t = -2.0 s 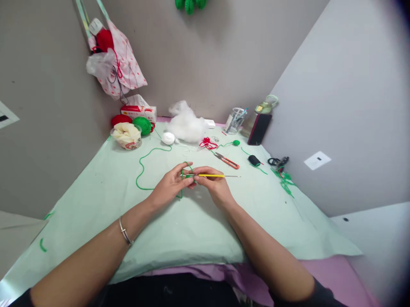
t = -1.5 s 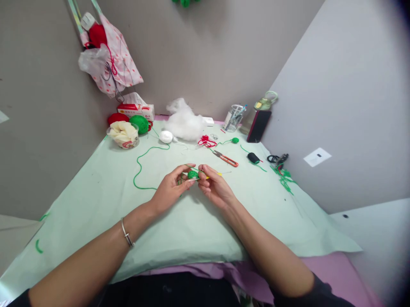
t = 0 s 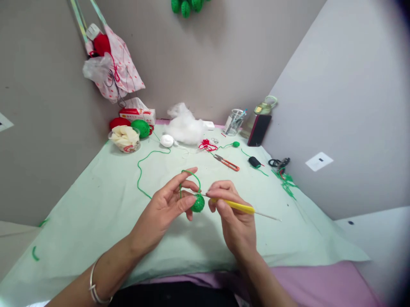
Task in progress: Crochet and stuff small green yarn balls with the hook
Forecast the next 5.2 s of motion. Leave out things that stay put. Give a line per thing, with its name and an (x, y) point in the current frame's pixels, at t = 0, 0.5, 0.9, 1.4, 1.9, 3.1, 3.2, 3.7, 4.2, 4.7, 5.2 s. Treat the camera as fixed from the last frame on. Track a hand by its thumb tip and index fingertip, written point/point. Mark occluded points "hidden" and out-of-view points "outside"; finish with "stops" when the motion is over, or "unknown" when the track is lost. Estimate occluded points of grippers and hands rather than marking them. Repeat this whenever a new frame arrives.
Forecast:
yellow-handled crochet hook: (234, 206) (229, 204) (235, 210) (237, 217) (238, 215) (241, 226) (243, 237) (224, 273) (256, 250) (258, 234) (241, 216)
small green crocheted ball: (198, 203) (196, 209) (196, 212) (194, 213) (198, 219) (195, 216) (195, 216) (200, 217) (202, 222) (199, 221) (200, 227)
left hand: (195, 194)/(197, 169) (201, 210)/(186, 166) (202, 212)/(183, 166) (203, 220)/(186, 169) (204, 222)/(188, 173) (202, 215)/(188, 176) (203, 214)/(187, 176) (200, 212)/(187, 181) (204, 219)/(201, 187) (207, 227)/(191, 176) (203, 217)/(206, 192)
right hand: (217, 199)/(209, 195) (211, 204)/(208, 198) (217, 206)/(210, 210) (213, 212)/(206, 209) (217, 215)/(212, 213) (215, 223)/(203, 222) (214, 226)/(202, 224) (206, 233)/(196, 231) (223, 229)/(217, 226) (230, 227)/(226, 225) (231, 216)/(225, 218)

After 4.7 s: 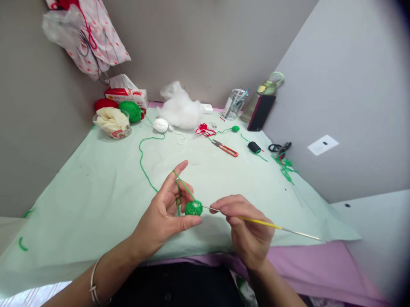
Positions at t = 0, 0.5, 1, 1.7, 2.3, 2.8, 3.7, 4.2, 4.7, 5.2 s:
yellow-handled crochet hook: (258, 222) (239, 203) (249, 202) (245, 200) (250, 208) (241, 246) (252, 207) (235, 237) (225, 269) (261, 245)
small green crocheted ball: (193, 209) (195, 214) (192, 219) (199, 210) (197, 211) (194, 211) (198, 212) (193, 212) (204, 215) (199, 216)
left hand: (202, 215)/(186, 162) (198, 204)/(202, 178) (196, 199)/(206, 186) (205, 215)/(199, 175) (202, 215)/(200, 177) (200, 211)/(197, 180) (203, 216)/(201, 182) (198, 211)/(200, 180) (203, 214)/(202, 183) (205, 223)/(202, 179)
right hand: (228, 215)/(223, 213) (228, 203)/(222, 205) (232, 205)/(224, 207) (228, 200)/(221, 203) (225, 211)/(214, 213) (208, 224)/(196, 219) (226, 209)/(216, 214) (212, 221)/(197, 219) (210, 227)/(202, 229) (229, 227)/(218, 223)

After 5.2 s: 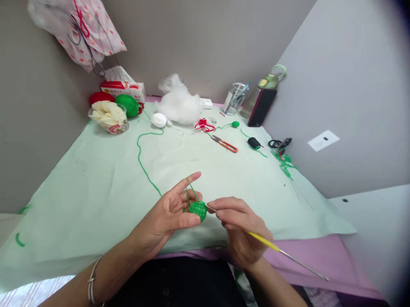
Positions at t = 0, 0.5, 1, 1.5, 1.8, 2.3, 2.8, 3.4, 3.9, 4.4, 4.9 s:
yellow-handled crochet hook: (261, 240) (252, 207) (240, 198) (242, 199) (249, 219) (248, 198) (250, 201) (249, 219) (249, 206) (241, 218) (257, 241)
small green crocheted ball: (198, 211) (190, 216) (194, 216) (191, 217) (203, 217) (198, 212) (198, 213) (195, 210) (198, 212) (201, 218) (197, 211)
left hand: (205, 219)/(201, 174) (195, 205)/(206, 184) (196, 212)/(205, 185) (193, 204)/(209, 192) (208, 226)/(212, 186) (208, 220)/(203, 180) (208, 222)/(205, 183) (205, 212)/(203, 180) (205, 220)/(204, 182) (209, 225)/(207, 183) (199, 208)/(203, 182)
right hand: (229, 222)/(217, 218) (229, 209)/(221, 208) (229, 197)/(223, 200) (230, 201)/(224, 204) (220, 212)/(212, 211) (229, 200)/(218, 202) (228, 206)/(218, 208) (218, 215)/(206, 213) (225, 207)/(216, 209) (213, 213)/(204, 214) (222, 217)/(215, 214)

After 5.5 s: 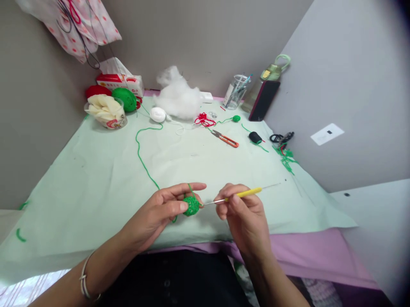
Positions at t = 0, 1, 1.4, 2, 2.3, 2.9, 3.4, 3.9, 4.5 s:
yellow-handled crochet hook: (245, 194) (246, 204) (256, 196) (252, 206) (248, 223) (217, 242) (227, 224) (238, 204) (242, 194)
small green crocheted ball: (191, 206) (197, 204) (191, 200) (193, 201) (195, 201) (199, 202) (199, 204) (198, 205) (184, 206)
left hand: (193, 203)/(204, 187) (198, 198)/(205, 183) (191, 190)/(199, 190) (192, 193)/(198, 190) (195, 196)/(200, 186) (201, 198)/(195, 170) (200, 201)/(199, 174) (200, 204)/(197, 169) (191, 192)/(200, 176)
right hand: (230, 195)/(223, 197) (218, 194)/(210, 191) (230, 189)/(222, 188) (223, 198)/(214, 195) (217, 202)/(208, 198) (207, 208)/(197, 201) (211, 200)/(203, 196) (212, 194)/(204, 192) (222, 191)/(213, 192)

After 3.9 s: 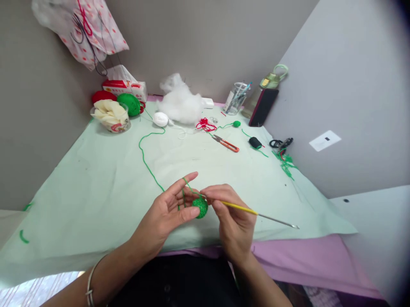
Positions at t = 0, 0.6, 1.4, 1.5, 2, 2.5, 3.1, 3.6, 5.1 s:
yellow-handled crochet hook: (239, 207) (242, 198) (233, 194) (226, 215) (236, 195) (243, 194) (240, 202) (248, 201) (234, 199)
small green crocheted ball: (200, 208) (186, 209) (188, 207) (191, 208) (188, 203) (188, 209) (192, 210) (191, 209) (197, 215)
left hand: (201, 207)/(199, 173) (193, 195)/(201, 180) (197, 197)/(196, 176) (199, 197)/(196, 175) (193, 192)/(191, 172) (196, 196)/(199, 180) (198, 197)/(196, 175) (198, 190)/(198, 174) (203, 200)/(200, 176)
right hand: (213, 198)/(206, 196) (223, 195)/(215, 196) (211, 194)/(203, 194) (202, 202)/(193, 199) (218, 190)/(209, 190) (228, 192)/(218, 199) (217, 196)/(207, 195) (217, 196)/(207, 193) (214, 192)/(204, 191)

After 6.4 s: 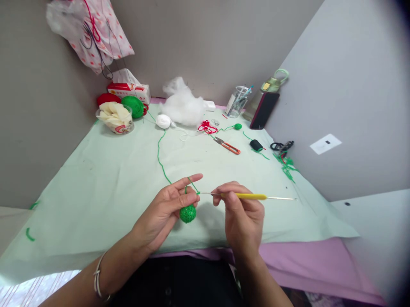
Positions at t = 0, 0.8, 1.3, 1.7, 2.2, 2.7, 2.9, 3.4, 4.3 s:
yellow-handled crochet hook: (248, 196) (242, 191) (239, 200) (235, 227) (213, 234) (244, 189) (238, 191) (203, 155) (169, 163)
small green crocheted ball: (188, 213) (194, 210) (188, 211) (194, 216) (191, 218) (182, 218) (185, 214) (180, 158) (175, 164)
orange thread snips: (227, 146) (227, 146) (227, 146) (227, 146) (227, 146) (227, 146) (227, 146) (213, 151) (192, 159)
left hand: (201, 191)/(203, 175) (200, 188)/(204, 178) (204, 193)/(196, 166) (209, 197)/(199, 169) (207, 195)/(197, 169) (203, 195)/(202, 172) (203, 191)/(197, 167) (189, 142)/(192, 131) (173, 148)/(180, 136)
right hand: (226, 191)/(218, 191) (223, 187)/(216, 187) (215, 194)/(207, 191) (209, 202)/(200, 198) (203, 206)/(198, 197) (229, 186)/(222, 189) (221, 185)/(214, 187) (219, 146)/(215, 140) (190, 165)/(189, 160)

